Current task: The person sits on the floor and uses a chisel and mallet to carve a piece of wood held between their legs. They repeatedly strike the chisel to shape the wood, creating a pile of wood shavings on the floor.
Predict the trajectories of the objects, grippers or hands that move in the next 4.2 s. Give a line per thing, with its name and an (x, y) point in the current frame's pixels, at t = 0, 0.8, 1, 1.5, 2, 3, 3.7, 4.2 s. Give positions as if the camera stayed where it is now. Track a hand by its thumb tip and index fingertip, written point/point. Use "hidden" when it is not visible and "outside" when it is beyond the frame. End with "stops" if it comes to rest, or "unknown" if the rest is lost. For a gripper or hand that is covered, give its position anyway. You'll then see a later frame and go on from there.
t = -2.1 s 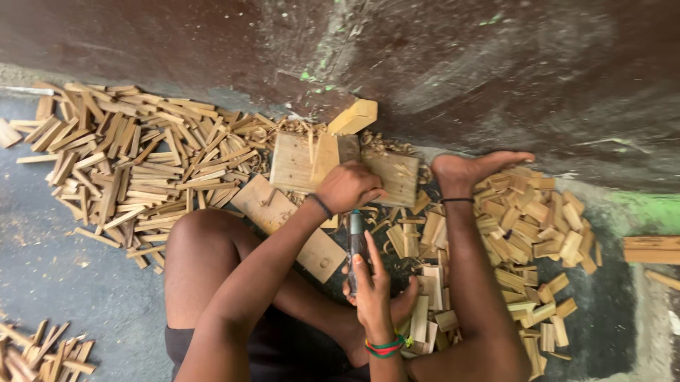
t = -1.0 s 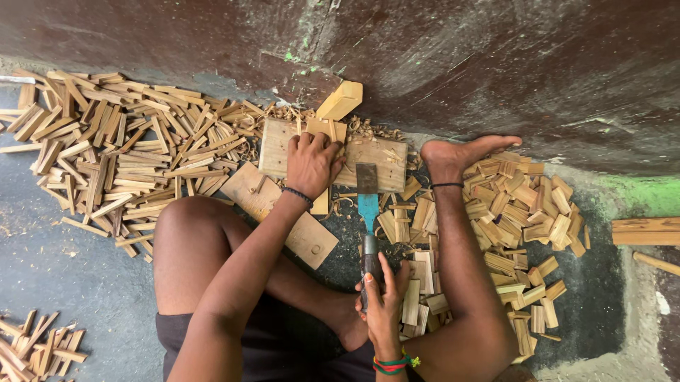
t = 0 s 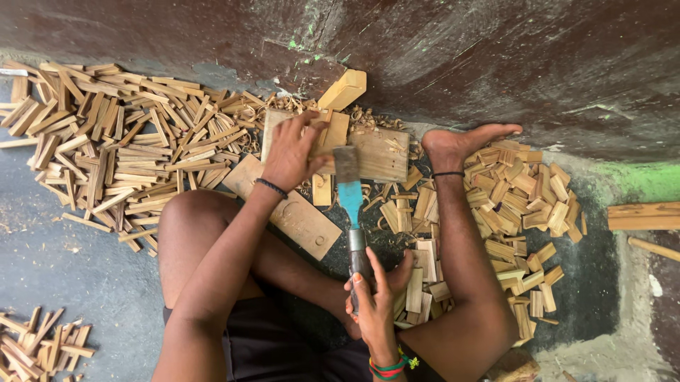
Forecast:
chisel with teal blade and dark handle: (355, 226) (359, 227) (357, 228) (350, 227) (345, 223) (344, 206) (341, 184) (379, 200)
left hand: (330, 158)/(322, 123) (332, 155)/(313, 118) (347, 158)/(331, 126) (382, 209)/(368, 205) (376, 205)/(362, 200) (377, 192)/(359, 187) (376, 167)/(372, 161) (324, 152)/(317, 131)
right hand: (355, 278)/(368, 250) (357, 278)/(370, 251) (356, 277)/(368, 251) (354, 280)/(364, 252) (343, 275)/(355, 247) (337, 255)/(355, 227) (336, 221)/(350, 197) (372, 239)/(384, 218)

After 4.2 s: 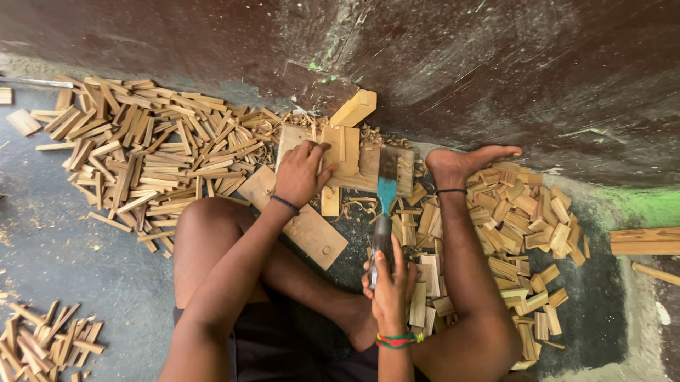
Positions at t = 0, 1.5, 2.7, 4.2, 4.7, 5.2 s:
chisel with teal blade and dark handle: (385, 215) (365, 236) (354, 214) (383, 216) (384, 213) (384, 209)
thin wooden stick: (342, 143) (342, 143) (342, 143) (360, 146) (333, 163) (66, 276)
left hand: (334, 168)/(328, 148) (399, 229)/(387, 219) (386, 203)/(369, 196) (350, 155)/(344, 146) (316, 179)/(309, 162) (66, 295)/(51, 300)
right hand: (378, 253)/(389, 234) (368, 286)/(377, 258) (345, 257)/(364, 232) (369, 252)/(387, 237) (369, 243)/(385, 226) (368, 240)/(383, 227)

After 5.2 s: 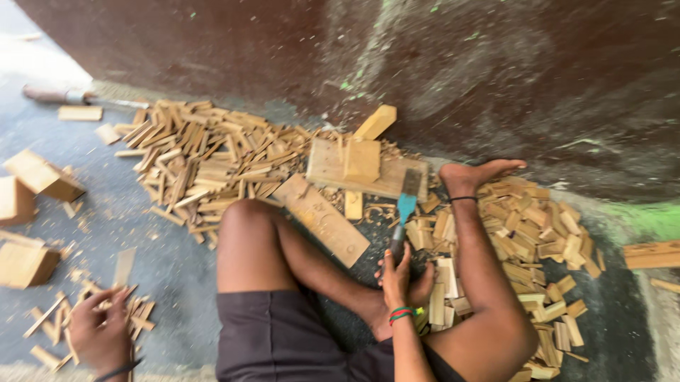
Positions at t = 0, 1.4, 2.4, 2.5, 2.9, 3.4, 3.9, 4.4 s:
chisel with teal blade and dark handle: (402, 224) (408, 243) (443, 262) (436, 259) (451, 273) (405, 258) (398, 258) (383, 255)
thin wooden stick: hidden hidden hidden hidden (341, 154) (360, 161) stops
left hand: (122, 287)/(109, 291) (285, 137)/(280, 141) (368, 165)/(354, 163) (360, 165)/(344, 164) (346, 165)/(331, 169) (362, 168)/(349, 174) (368, 162)/(347, 169) (354, 191)/(340, 175)
right hand: (387, 252)/(401, 241) (393, 271)/(394, 272) (425, 294)/(419, 293) (418, 292)/(412, 292) (430, 296)/(424, 293) (390, 290)/(397, 286) (383, 290)/(383, 294) (372, 289)/(373, 294)

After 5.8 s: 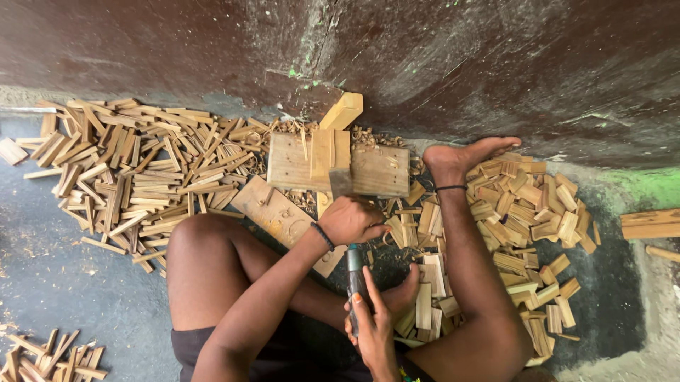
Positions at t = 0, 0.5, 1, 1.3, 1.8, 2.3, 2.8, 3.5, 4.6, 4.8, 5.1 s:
chisel with teal blade and dark handle: (353, 247) (358, 244) (352, 242) (350, 244) (345, 237) (339, 201) (374, 224) (358, 240) (346, 219) (347, 210) (340, 209)
left hand: (388, 231)/(372, 226) (391, 224)/(378, 221) (385, 220)/(375, 219) (383, 222)/(370, 222) (379, 218)/(364, 218) (381, 183)/(364, 180) (413, 209)/(398, 204) (391, 226)/(377, 225) (381, 205)/(354, 203) (383, 198)/(357, 198) (377, 195)/(362, 194)
right hand: (354, 299)/(366, 269) (361, 293)/(371, 266) (352, 292)/(363, 263) (347, 298)/(360, 268) (337, 281)/(354, 251) (329, 244)/(347, 217) (371, 256)/(382, 234) (361, 286)/(371, 257) (340, 262)/(358, 234) (340, 254)/(357, 228) (333, 249)/(352, 224)

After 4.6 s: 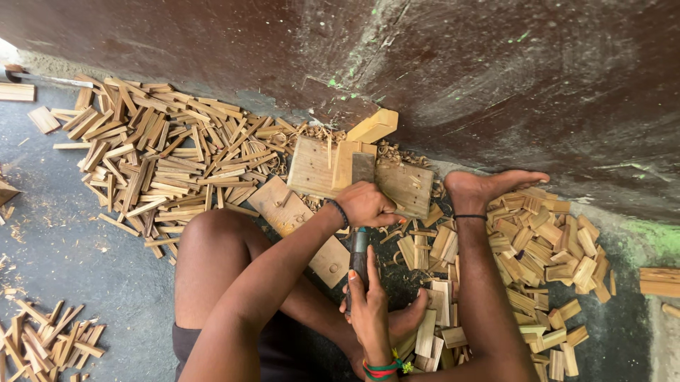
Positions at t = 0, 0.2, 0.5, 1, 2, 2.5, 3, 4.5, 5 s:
chisel with teal blade and dark handle: (361, 230) (364, 221) (356, 219) (371, 215) (383, 243) (385, 257) (372, 255) (363, 215) (387, 249)
left hand: (399, 222)/(372, 216) (402, 215)/(375, 211) (395, 211)/(381, 208) (353, 195)/(346, 169) (358, 178)/(350, 161) (386, 212)/(380, 173) (408, 249)/(390, 242) (402, 203)/(391, 196) (421, 239)/(410, 231)
right hand: (350, 273)/(371, 248) (351, 266)/(371, 241) (344, 259)/(366, 236) (360, 258)/(374, 239) (362, 282)/(369, 271) (376, 303)/(396, 274) (374, 303)/(384, 275) (367, 250)/(374, 228) (388, 289)/(397, 263)

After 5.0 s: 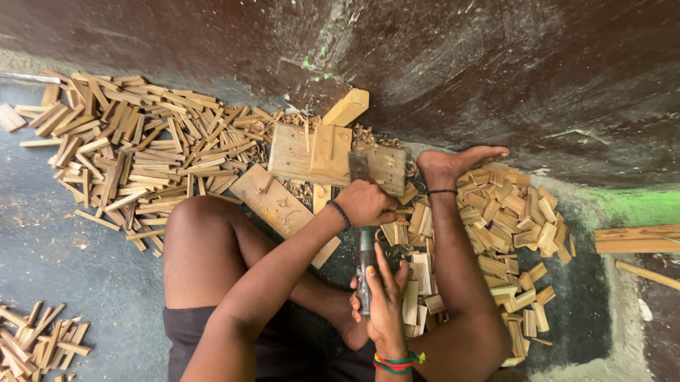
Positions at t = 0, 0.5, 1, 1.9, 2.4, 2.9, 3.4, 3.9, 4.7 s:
chisel with teal blade and dark handle: (367, 230) (350, 234) (349, 236) (339, 234) (337, 229) (339, 209) (338, 196) (386, 208) (366, 232)
left hand: (398, 219)/(387, 213) (382, 221)/(368, 217) (380, 222)/(361, 220) (370, 223)/(350, 217) (370, 217)/(349, 211) (372, 198)/(353, 193) (372, 182)/(358, 180) (330, 158)/(325, 138) (334, 164)/(321, 139)
right hand: (370, 267)/(377, 243) (358, 274)/(364, 249) (357, 276)/(363, 252) (340, 275)/(351, 248) (334, 270)/(350, 244) (334, 248)/(350, 225) (335, 230)/(350, 210) (379, 242)/(389, 225) (376, 268)/(377, 251)

